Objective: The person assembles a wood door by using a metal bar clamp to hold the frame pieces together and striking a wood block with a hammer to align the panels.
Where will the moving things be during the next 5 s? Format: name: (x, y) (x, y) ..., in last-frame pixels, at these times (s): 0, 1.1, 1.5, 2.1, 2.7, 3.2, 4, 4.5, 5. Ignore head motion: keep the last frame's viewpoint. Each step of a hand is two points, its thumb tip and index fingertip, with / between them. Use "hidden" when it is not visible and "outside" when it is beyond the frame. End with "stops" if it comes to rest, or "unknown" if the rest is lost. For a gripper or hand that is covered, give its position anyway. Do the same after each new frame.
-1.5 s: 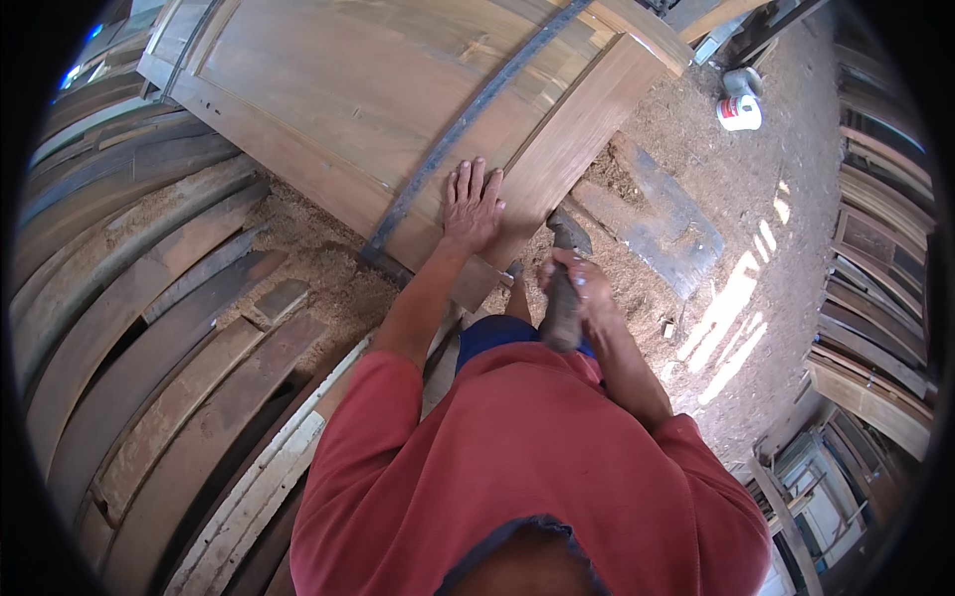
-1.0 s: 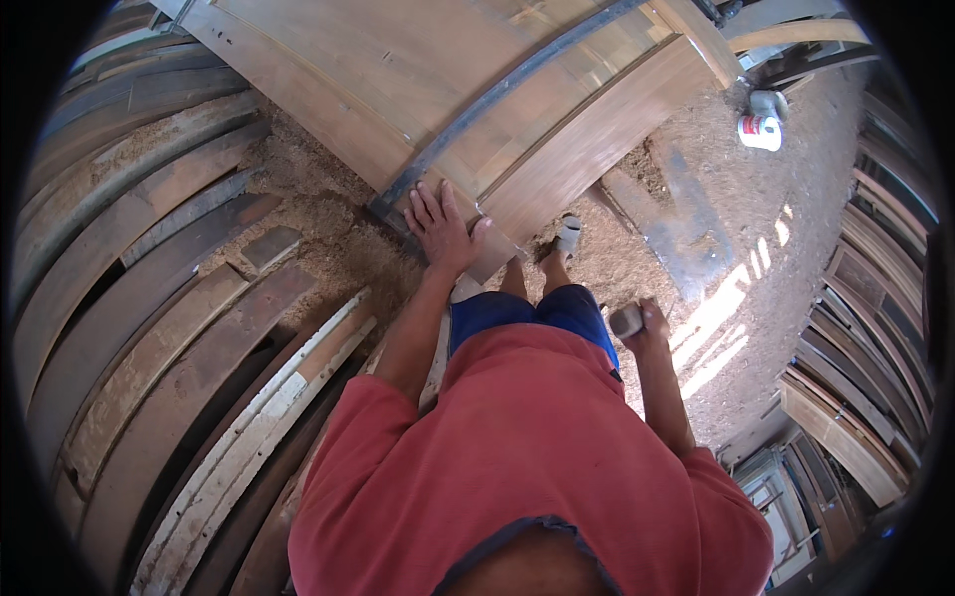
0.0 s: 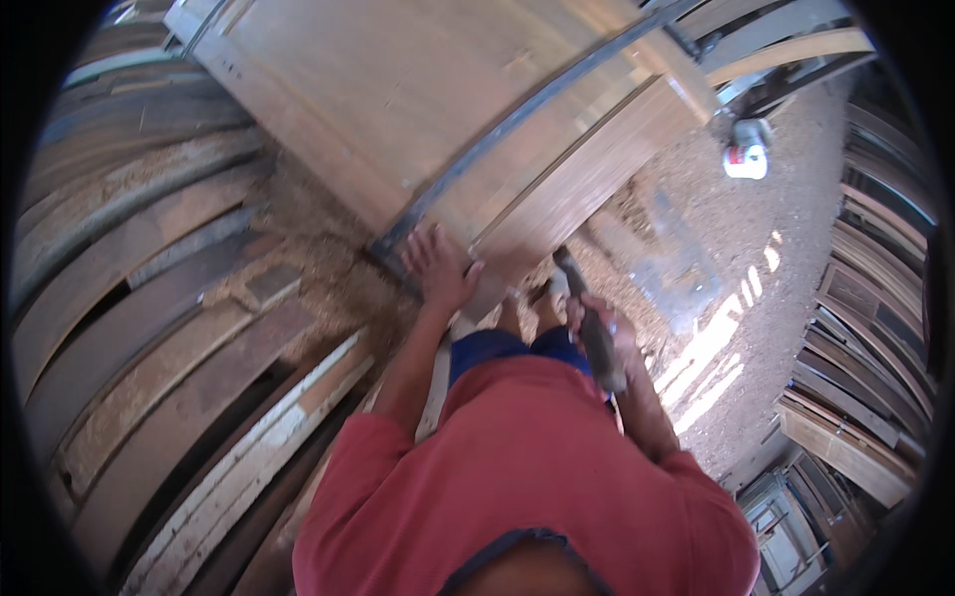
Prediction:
dark square-headed hammer: (588, 316) (653, 240) stops
long metal bar clamp: (515, 116) (515, 116) (515, 116) (515, 116) (515, 116) (515, 116) (515, 116) (614, 45) (620, 42)
left hand: (479, 257)/(439, 223) (561, 210)/(549, 178) (554, 209)/(542, 176) (536, 182)/(504, 163) (529, 191)/(496, 178) (567, 167)/(533, 171) (644, 124)/(643, 141) (656, 156)/(647, 161) (698, 174)/(677, 163)
right hand: (585, 294)/(575, 306) (648, 235)/(643, 234) (641, 275)/(653, 261) (744, 329)/(745, 337) (736, 302)/(733, 302) (757, 184)/(753, 176) (701, 46)/(690, 35) (697, 59)/(687, 54) (701, 61)/(686, 51)

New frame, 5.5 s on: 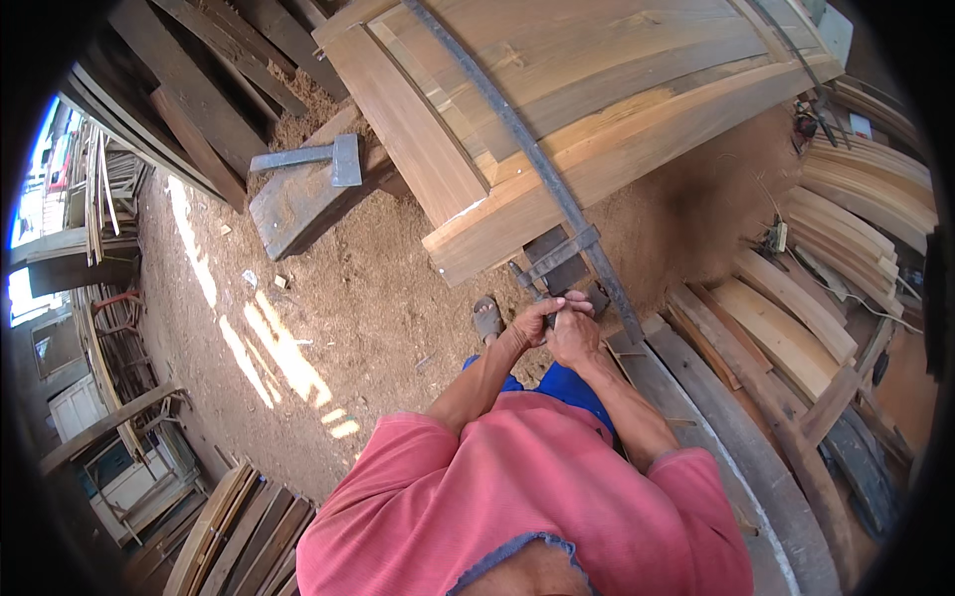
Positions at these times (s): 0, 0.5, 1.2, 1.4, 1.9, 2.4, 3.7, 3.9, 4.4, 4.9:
dark square-headed hammer: (316, 158) (316, 158) (316, 158) (316, 158) (316, 158) (322, 167) (533, 326) (542, 321) (540, 331) (531, 318)
long metal bar clamp: (530, 149) (515, 189) (528, 137) (532, 138) (532, 130) stops
left hand: (561, 301)/(580, 299) (541, 303)/(542, 311) (431, 192)/(439, 209) (445, 197)/(444, 210) (446, 198)/(441, 197) (458, 206)/(459, 219) (471, 206)/(459, 214) stops
right hand: (550, 328)/(559, 309) (528, 343)/(524, 332) (543, 315)/(560, 301) (543, 318)/(561, 304) (358, 210)/(367, 173) (305, 159)/(318, 159) (521, 325)/(541, 324) stops

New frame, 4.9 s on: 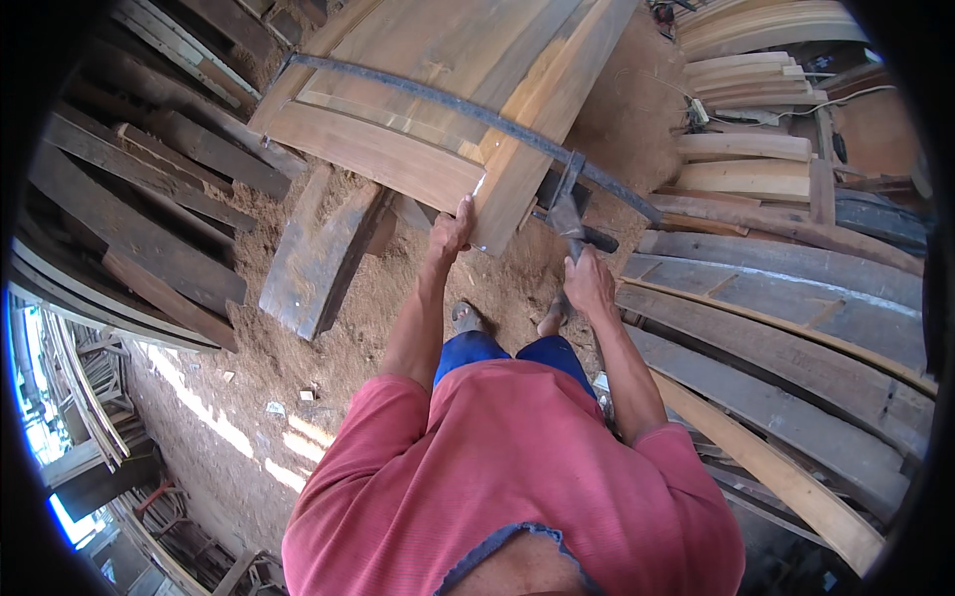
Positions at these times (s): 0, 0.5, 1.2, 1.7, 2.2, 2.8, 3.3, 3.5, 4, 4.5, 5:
dark square-headed hammer: (575, 246) (628, 308) (526, 303) (568, 325) (489, 192) stops
long metal bar clamp: (489, 118) (489, 118) (489, 118) (489, 118) (489, 118) (457, 137) (463, 140) (464, 137) (461, 135) (474, 134) (479, 139)
left hand: (468, 197)/(458, 220) (471, 198)/(457, 221) (474, 197)/(462, 216) (413, 214)/(409, 222) (435, 195)/(440, 207) (557, 235)/(571, 237) (544, 244)/(557, 251) (485, 279)/(498, 278) (485, 323)/(497, 319) (459, 236)/(449, 238) (454, 248)/(442, 248)
right hand: (571, 253)/(584, 253) (634, 278)/(625, 286) (533, 271)/(528, 283) (556, 299)/(551, 308) (518, 232)/(532, 215) (579, 257)/(578, 247) (571, 268)/(570, 250) (571, 260)/(572, 239) (573, 263)/(571, 251) (572, 258)/(576, 239) (578, 260)/(574, 251)

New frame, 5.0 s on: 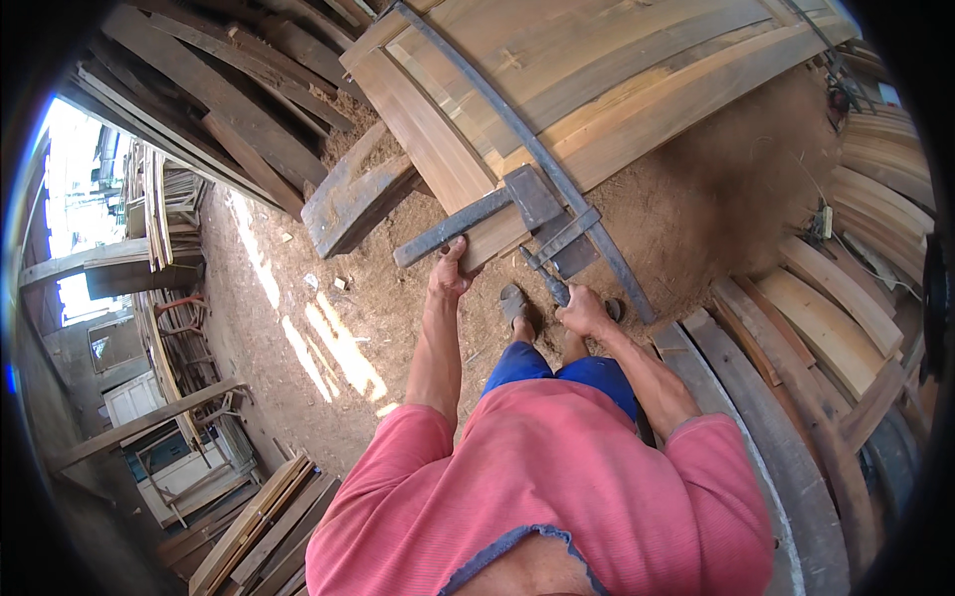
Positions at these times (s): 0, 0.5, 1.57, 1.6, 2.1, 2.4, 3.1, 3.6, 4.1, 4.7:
dark square-headed hammer: (480, 213) (480, 213) (499, 348) (506, 371) (462, 335) (449, 324) (576, 393) (684, 372) (746, 270) (671, 75)
long metal bar clamp: (534, 146) (524, 137) (509, 118) stops
left hand: (462, 239)/(457, 233) (464, 234)/(463, 223) (490, 185)/(506, 173) (495, 188)/(510, 178) (496, 182)/(511, 179) (492, 184)/(507, 179) (496, 186)/(492, 170) (491, 185)/(486, 169) (490, 200)/(492, 177) (606, 92)/(582, 82)
right hand: (563, 310)/(570, 299) (546, 293)/(561, 262) (510, 353)/(522, 342) (519, 368)/(528, 360) (478, 322)/(474, 321) (459, 307)/(452, 311) (583, 375)/(579, 374) (700, 345)/(691, 348) (749, 245)/(738, 258) (683, 137)/(671, 124)

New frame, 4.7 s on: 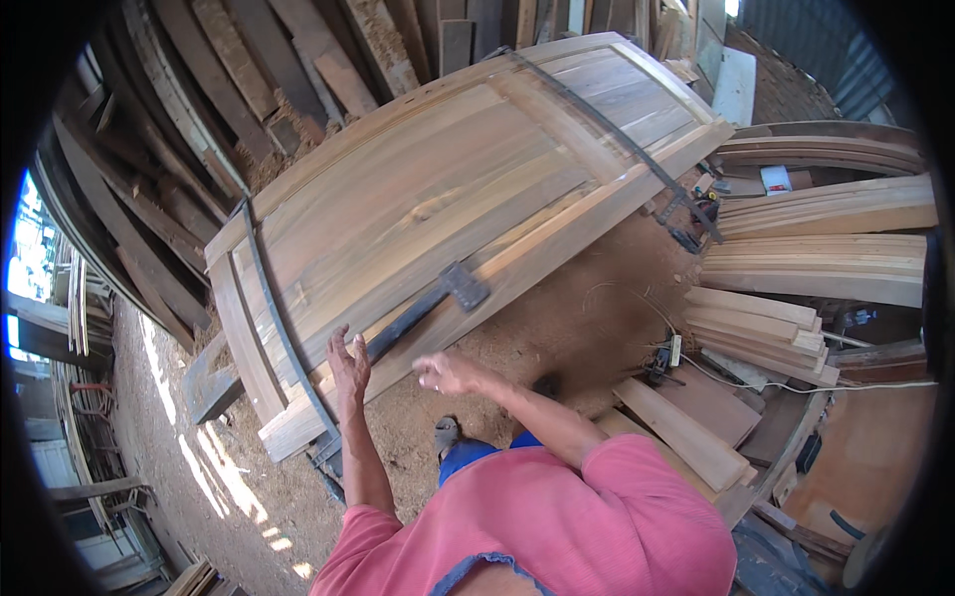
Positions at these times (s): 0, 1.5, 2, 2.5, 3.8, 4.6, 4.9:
dark square-headed hammer: (430, 305) (430, 305) (430, 305) (430, 305) (425, 299) (468, 266) (610, 185)
long metal bar clamp: (619, 137) (620, 169) (617, 166) (620, 176) (593, 167) (609, 161) (609, 161)
left hand: (359, 338)/(344, 326) (648, 225)/(644, 234) (645, 218)/(638, 220) (646, 217)/(637, 219) (465, 273)/(438, 264) (476, 261)/(471, 259) (614, 190)/(608, 181)
right hand: (423, 372)/(424, 352) (668, 265)/(666, 263) (670, 259)/(673, 251) (674, 262)/(669, 260) (666, 260)/(662, 254) (603, 248)/(599, 248) (608, 188)/(601, 192)

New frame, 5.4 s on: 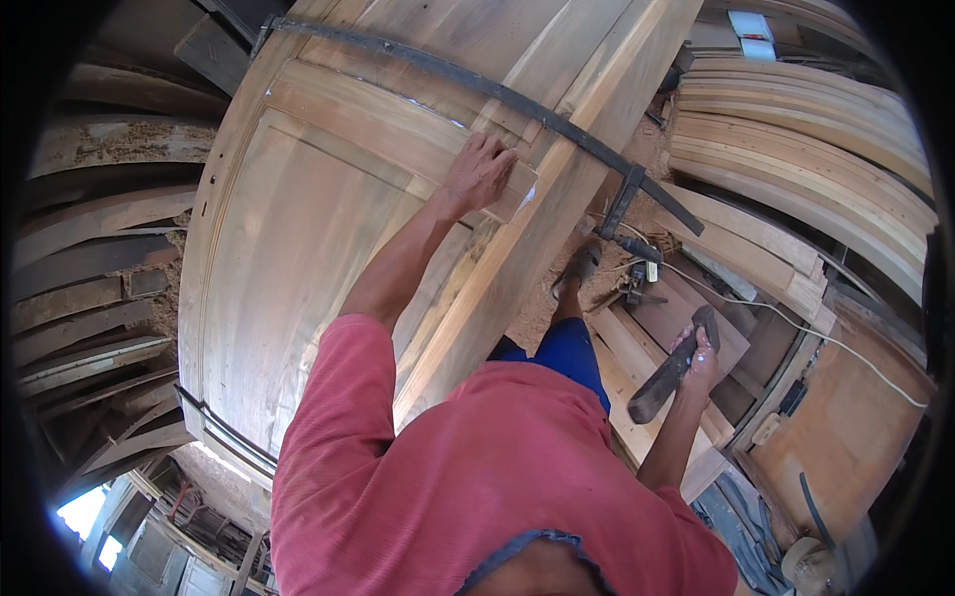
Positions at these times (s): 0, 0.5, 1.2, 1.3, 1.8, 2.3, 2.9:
dark square-headed hammer: (679, 362) (606, 334) (591, 283) (556, 245) (285, 62) (193, 57) (217, 79)
left hand: (510, 167)/(513, 160) (510, 168)/(510, 164) (363, 133)/(331, 118) (311, 145)/(280, 142) (283, 162)/(252, 164) (280, 155)/(255, 160) (277, 156)/(255, 161)
right hand: (699, 323)/(689, 328) (603, 293)/(595, 304) (579, 264)/(580, 258) (539, 228)/(545, 213) (320, 70)/(319, 55) (192, 72)/(187, 65) (229, 85)/(230, 84)

